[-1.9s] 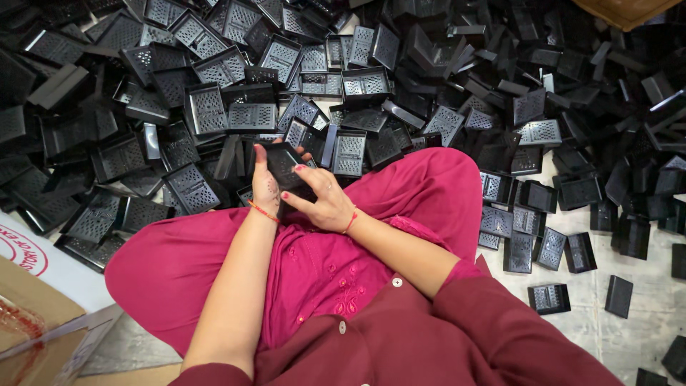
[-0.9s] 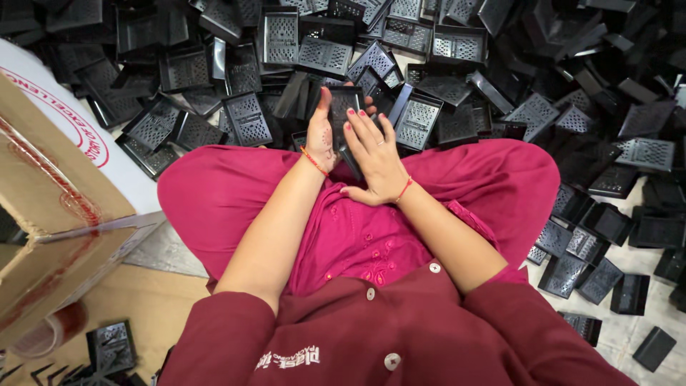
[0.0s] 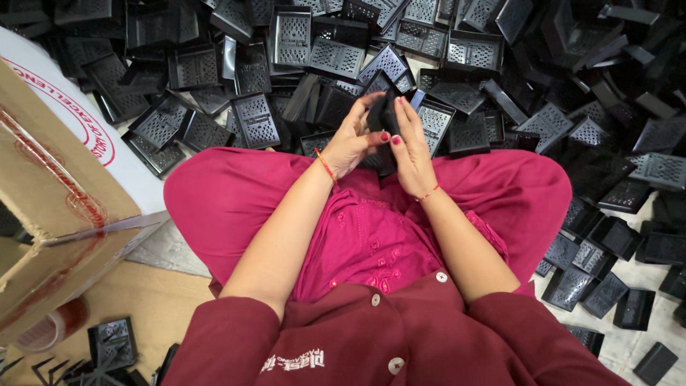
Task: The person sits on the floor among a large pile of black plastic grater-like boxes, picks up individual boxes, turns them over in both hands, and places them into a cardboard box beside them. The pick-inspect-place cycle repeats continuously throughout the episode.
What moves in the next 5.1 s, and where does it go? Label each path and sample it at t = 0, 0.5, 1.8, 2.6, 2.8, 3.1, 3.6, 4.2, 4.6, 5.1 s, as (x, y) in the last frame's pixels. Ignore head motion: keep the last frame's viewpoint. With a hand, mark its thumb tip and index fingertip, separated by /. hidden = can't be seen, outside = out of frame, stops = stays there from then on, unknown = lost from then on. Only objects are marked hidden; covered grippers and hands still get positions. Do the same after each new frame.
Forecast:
black perforated plastic box: (384, 127) (382, 128) (384, 126) (376, 117) (381, 129) (276, 117) outside hidden hidden hidden
black plastic box half: (416, 102) (416, 102) (416, 102) (416, 102) (416, 102) (416, 102) (412, 102) (419, 96) (365, 124) (363, 120)
left hand: (386, 138)/(381, 95) (382, 136)/(379, 96) (371, 120)/(369, 91) (363, 100)/(364, 105) (379, 118)/(365, 121) (253, 143)/(240, 137) (8, 196)/outside (347, 99)/(356, 86) (342, 95)/(376, 88) (359, 108)/(376, 89)
right hand: (393, 138)/(395, 103) (394, 139)/(392, 108) (399, 154)/(407, 98) (394, 128)/(400, 109) (403, 117)/(400, 104) (388, 126)/(385, 112) (380, 126)/(392, 96) (425, 99)/(442, 84) (380, 124)/(386, 117) (367, 147)/(377, 125)

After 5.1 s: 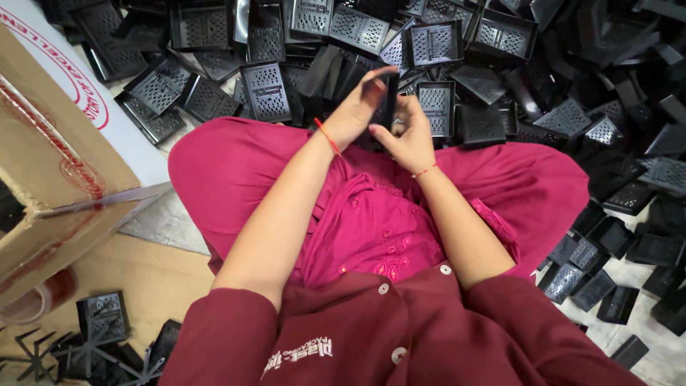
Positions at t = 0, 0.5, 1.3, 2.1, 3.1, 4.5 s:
black plastic box half: (384, 102) (364, 99) (367, 92) (390, 112) (393, 117) (483, 92)
black plastic box half: hidden hidden (405, 55) (397, 105) (397, 115) (483, 83)
left hand: (379, 87)/(395, 68) (353, 60)/(351, 48) (362, 65)/(371, 47) (387, 115)/(397, 69) (384, 121)/(391, 79) (142, 317)/(102, 297)
right hand: (378, 129)/(390, 107) (414, 72)/(427, 45) (412, 65)/(396, 22) (399, 135)/(406, 101) (405, 131)/(403, 97) (516, 92)/(497, 68)

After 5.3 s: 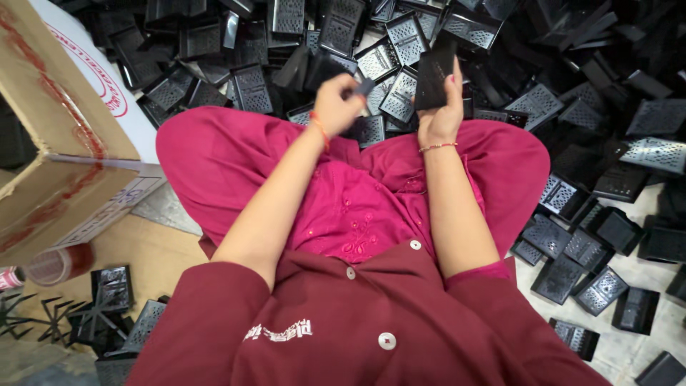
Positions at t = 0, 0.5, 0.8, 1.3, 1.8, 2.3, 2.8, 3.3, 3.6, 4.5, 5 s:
black plastic box half: (434, 75) (347, 110) (344, 99) (360, 110) (362, 108) (357, 97) (359, 93) outside hidden hidden hidden
black plastic box half: (438, 71) (358, 105) (416, 85) (368, 108) (369, 106) (363, 93) (361, 88) outside hidden hidden hidden
black plastic box half: (401, 95) (401, 95) (401, 95) (401, 95) (401, 95) (401, 95) (401, 95) (401, 95) (401, 95) (368, 53) (303, 68)
left hand: (363, 98)/(363, 91) (333, 73)/(362, 79) (320, 68)/(338, 61) (363, 102)/(371, 75) (371, 117)/(372, 81) (331, 82)/(355, 68) (345, 69)/(344, 80) (12, 134)/outside (189, 48)/(167, 30) (355, 73)/(338, 41) (289, 42)/(308, 44)
right hand: (451, 73)/(453, 47) (362, 119)/(357, 92) (402, 102)/(412, 72) (373, 124)/(369, 93) (373, 128)/(368, 99) (374, 121)/(381, 89) (372, 109)/(373, 99) (365, 112)/(365, 106) (367, 117)/(367, 111) (369, 77)/(381, 69) (353, 52)/(354, 45)

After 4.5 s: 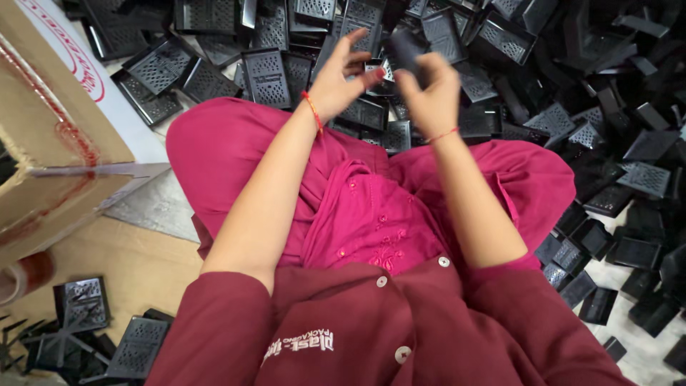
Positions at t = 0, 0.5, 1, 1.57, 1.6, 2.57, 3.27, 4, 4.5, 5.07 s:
black plastic box half: (405, 54) (331, 62) (331, 67) (336, 64) (337, 64) (358, 89) (357, 78) (371, 85) (374, 94) (368, 82)
black plastic box half: (362, 19) (362, 19) (362, 19) (438, 16) (443, 15) hidden hidden hidden hidden hidden
black plastic box half: hidden hidden hidden hidden hidden hidden (394, 28) (381, 83) (382, 96) (374, 81)
left hand: (381, 70)/(363, 30) (313, 26)/(324, 27) (314, 32)/(328, 31) (321, 25)/(341, 36) (322, 24)/(341, 35) (357, 58)/(371, 67) (343, 48)/(361, 48) (379, 95)/(383, 51) (378, 110)/(377, 65) (352, 67)/(361, 45)
right hand: (394, 76)/(407, 68) (377, 44)/(375, 36) (365, 62)/(380, 9) (436, 46)/(445, 15) (440, 47)/(448, 17) unknown

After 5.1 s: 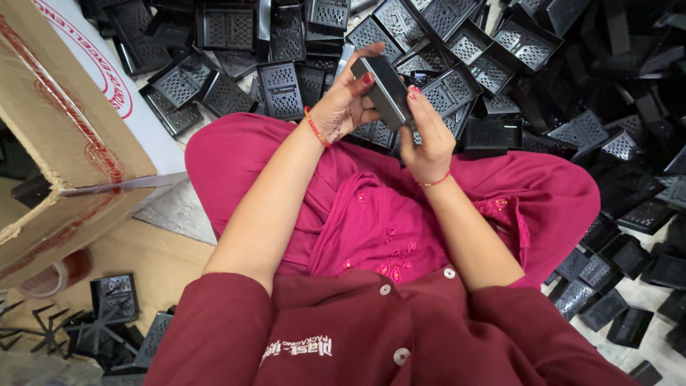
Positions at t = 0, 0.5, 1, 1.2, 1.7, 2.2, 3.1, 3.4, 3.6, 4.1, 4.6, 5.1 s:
black plastic box half: (449, 93) (449, 93) (445, 85) (440, 82) (391, 93) (379, 75) (385, 71) (395, 72) (405, 88) (408, 104) (407, 98) (404, 98)
black plastic box half: hidden hidden hidden hidden hidden hidden (419, 13) outside (428, 93) (423, 107) (413, 102) (408, 100)
left hand: (367, 77)/(377, 53) (367, 86)/(342, 82) unknown
right hand: (405, 122)/(409, 92) (388, 128)/(397, 127) (415, 111)/(424, 95) (426, 94)/(434, 91) (396, 133)/(393, 127) (415, 5)/outside (415, 34)/outside (463, 9)/(462, 1) (436, 121)/(426, 90) (413, 122)/(433, 81) (418, 117)/(419, 82) (394, 133)/(415, 83)

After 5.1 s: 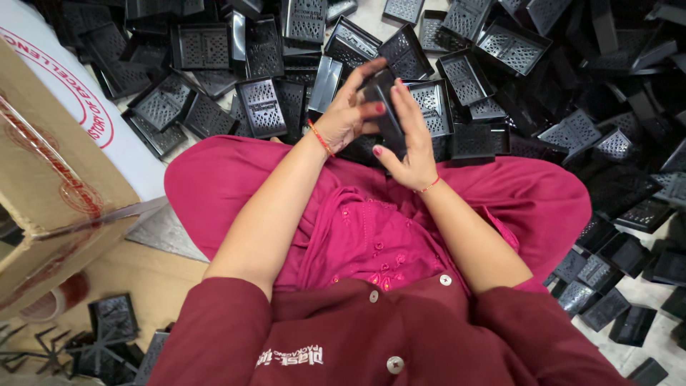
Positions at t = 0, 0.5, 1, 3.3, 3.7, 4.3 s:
black plastic box half: (384, 110) (376, 96) (366, 108) hidden hidden hidden
black plastic box half: (391, 108) (382, 93) (370, 104) hidden hidden hidden
black plastic box half: hidden hidden hidden (389, 113) (377, 94) (368, 72)
black plastic box half: hidden hidden hidden hidden (412, 17) (436, 97)
left hand: (380, 105)/(380, 61) (359, 71)/(367, 58) (373, 94)/(344, 83) (387, 90)/(405, 79) (365, 68)/(390, 55) (358, 50)/(381, 36)
right hand: (378, 143)/(397, 91) (390, 118)/(401, 97) (375, 127)/(390, 90) unknown

